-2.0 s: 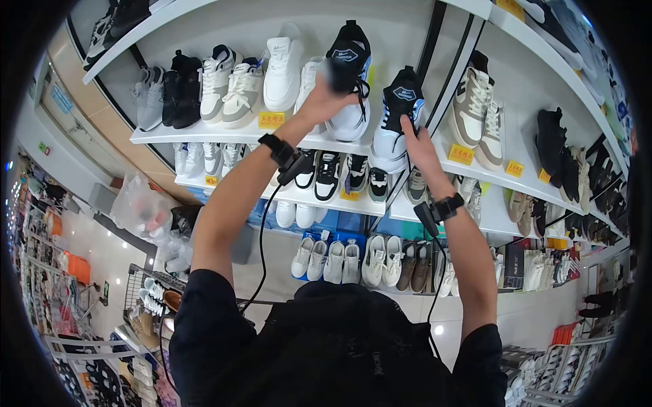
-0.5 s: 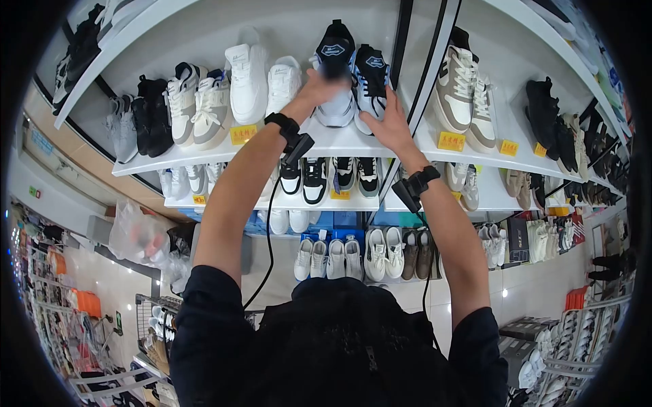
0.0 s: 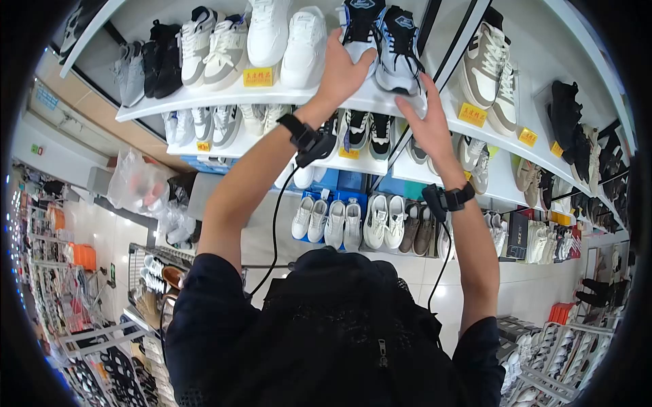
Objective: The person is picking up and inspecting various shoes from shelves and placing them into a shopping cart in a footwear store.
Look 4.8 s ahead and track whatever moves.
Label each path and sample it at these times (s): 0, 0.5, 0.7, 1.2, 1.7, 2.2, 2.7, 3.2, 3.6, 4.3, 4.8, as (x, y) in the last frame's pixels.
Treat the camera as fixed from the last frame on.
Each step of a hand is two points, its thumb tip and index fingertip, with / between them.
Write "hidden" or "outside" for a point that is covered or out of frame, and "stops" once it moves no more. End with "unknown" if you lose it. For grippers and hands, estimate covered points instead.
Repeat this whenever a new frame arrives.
black and white sneaker with blue tag: hidden (155, 277) (155, 277) (155, 277) (155, 277) (155, 277) (158, 277) (156, 278) (148, 286) (144, 327) (171, 326)
black and white sneaker: hidden (153, 279) (153, 279) (153, 279) (153, 279) (153, 279) (154, 268) (154, 270) (154, 274) (141, 307) (176, 308)
left hand: (377, 55)/(344, 30) (345, 283)/(348, 294) (332, 328)/(339, 335) (239, 369)/(247, 374) (164, 358)/(165, 355) (162, 304)/(164, 302) (168, 284)/(179, 290) (166, 284)/(173, 289) (149, 291)/(160, 291) (155, 339)/(163, 341) (180, 335)/(184, 333)
right hand: (405, 102)/(426, 80) (470, 243)/(463, 234) (453, 268)/(444, 261) (316, 310)/(308, 302) (163, 317)/(163, 311) (154, 277)/(150, 263) (159, 270)/(152, 258) (157, 270)/(156, 260) (155, 269)/(156, 262) (146, 303)/(147, 295) (178, 305)/(175, 282)

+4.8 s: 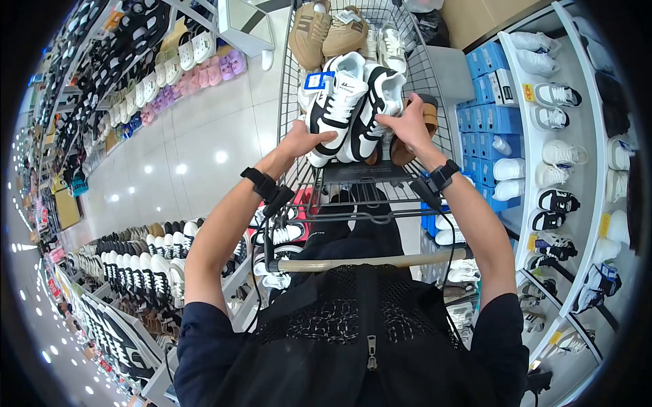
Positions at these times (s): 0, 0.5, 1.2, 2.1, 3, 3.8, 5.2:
black and white sneaker with blue tag: (334, 108) (325, 102) (482, 196) (487, 397) (520, 386) (549, 377) (554, 369)
black and white sneaker: (375, 112) (374, 113) (515, 233) (478, 401) (511, 402) (535, 380) (541, 377)
left hand: (339, 138)/(322, 126) (342, 126)/(334, 119) (442, 258)/(455, 170) (464, 390)/(496, 379) (500, 385)/(521, 373) (543, 383)/(558, 366) (545, 372)/(563, 356)
right hand: (379, 113)/(408, 97) (366, 117)/(373, 114) (501, 259)/(508, 229) (470, 397)/(477, 396) (501, 394)/(502, 406) (536, 377)/(536, 381) (536, 370)/(537, 375)

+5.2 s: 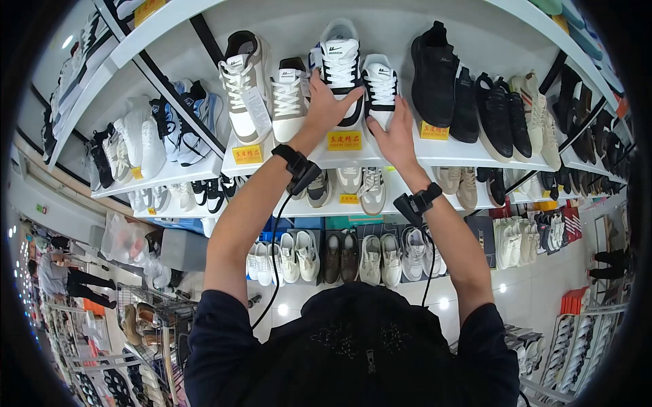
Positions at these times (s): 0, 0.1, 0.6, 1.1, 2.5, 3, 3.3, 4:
black and white sneaker with blue tag: (339, 73) (340, 73) (339, 73) (325, 84) hidden hidden hidden hidden
left hand: (362, 92)/(316, 70) (362, 96)/(317, 72) (359, 122)/(320, 97) (334, 159)/(309, 126) (206, 365)/(210, 359) (137, 377)/(139, 372) (132, 385)/(135, 380) (130, 344)/(134, 346)
right hand: (369, 120)/(399, 97) (368, 117)/(398, 94) (370, 120)/(398, 96) (404, 136)/(417, 118) (300, 348)/(314, 359) (133, 339)/(139, 341) (117, 341)/(124, 340) (142, 338)/(137, 333)

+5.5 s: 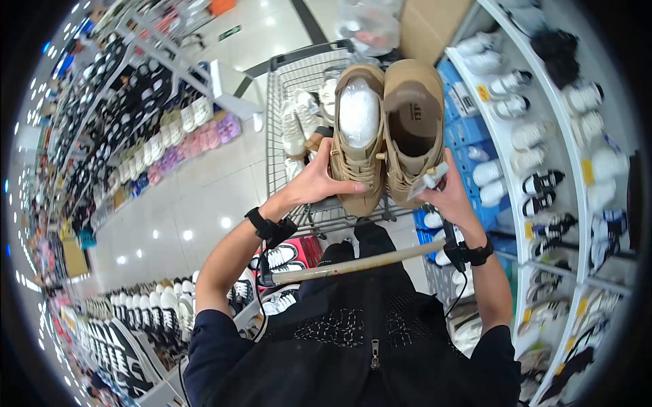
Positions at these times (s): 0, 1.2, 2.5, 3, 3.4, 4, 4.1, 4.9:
tan lace-up sneaker with white stuffing: (358, 140) (502, 374) (509, 387) (521, 363) (538, 332) (535, 331) stops
tan lace-up sneaker with white tag: (414, 132) (499, 386) (505, 398) (508, 373) (527, 343) stops
left hand: (363, 189)/(348, 141) (503, 382)/(513, 362) (500, 401)/(512, 386) (516, 378)/(528, 362) (533, 346)/(545, 332) (532, 345)/(544, 328) stops
right hand: (413, 192)/(425, 145) (492, 404)/(497, 394) outside/(505, 405) (503, 388)/(504, 381) (522, 358)/(523, 352) (515, 353)/(524, 356) stops

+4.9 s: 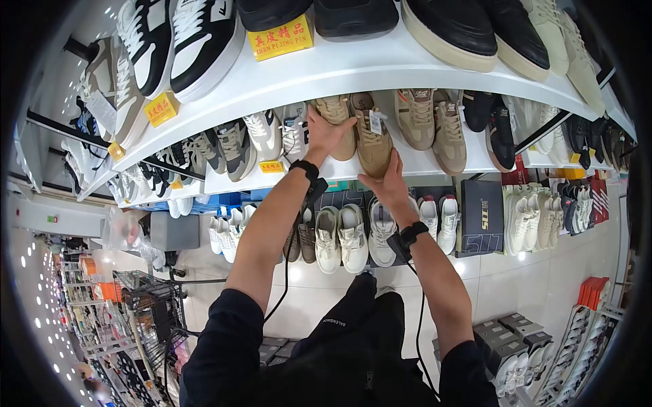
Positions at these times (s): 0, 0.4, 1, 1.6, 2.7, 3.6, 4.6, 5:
tan lace-up sneaker with white stuffing: (336, 124) (336, 125) (334, 126) (332, 129) (314, 116) stops
tan lace-up sneaker with white tag: (372, 135) (373, 136) (374, 134) (370, 133) (353, 125) stops
brown leather loafer: (138, 324) (138, 324) (138, 324) (138, 324) (138, 324) (138, 324) (138, 324) (155, 313)
left hand: (355, 120)/(307, 103) (351, 120)/(323, 102) (348, 119)/(317, 101) (348, 128)/(311, 111) (319, 392)/(317, 387) (132, 366)/(136, 365) (124, 337)/(127, 336) (149, 321)/(151, 322)
right hand: (362, 177)/(397, 148) (366, 176)/(397, 150) (365, 169)/(396, 150) (359, 166)/(394, 144) (462, 380)/(462, 367) (121, 331)/(124, 328) (124, 304)/(128, 298) (134, 300)/(135, 296)

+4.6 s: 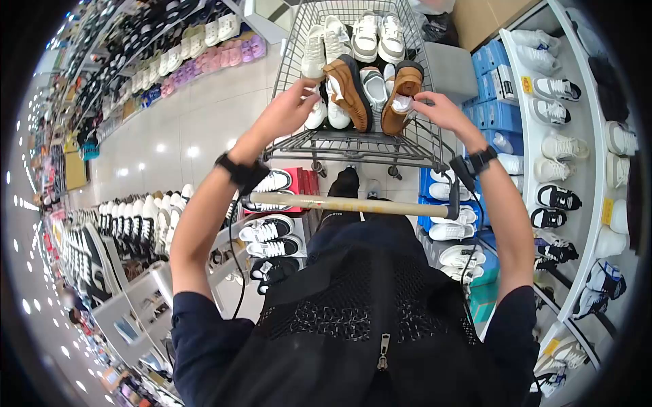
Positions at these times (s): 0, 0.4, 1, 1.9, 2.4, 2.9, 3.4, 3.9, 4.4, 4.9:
brown leather loafer: (347, 94) (351, 96) (358, 89) (388, 100) (366, 92) (320, 78) (312, 94) stops
brown leather loafer: (401, 98) (401, 94) (389, 91) (444, 118) (469, 161) (376, 86) (341, 89) (347, 91) stops
white sneaker with dark green stripes: (374, 90) (374, 90) (374, 90) (374, 90) (374, 90) (374, 90) (374, 90) (374, 90) (373, 96) (386, 80)
white sneaker with dark green stripes: hidden hidden hidden hidden hidden hidden (398, 87) (395, 99) (396, 99) (444, 104)
left hand: (318, 93)/(315, 86) (331, 83)/(324, 78) (360, 86)/(351, 71) (419, 60)/(406, 70) (358, 29)/(372, 46) (325, 44)/(325, 47) (319, 73)/(311, 75) (376, 81)/(376, 61) (368, 85)/(377, 67) (396, 32)/(399, 31)
right hand: (411, 103)/(414, 98) (404, 101)/(405, 93) (395, 93)/(401, 99) (459, 121)/(459, 102) (494, 177)/(494, 164) (397, 83)/(397, 78) (346, 94)/(342, 79) (389, 92)/(402, 79) (389, 102)/(406, 87) (480, 61)/(465, 61)

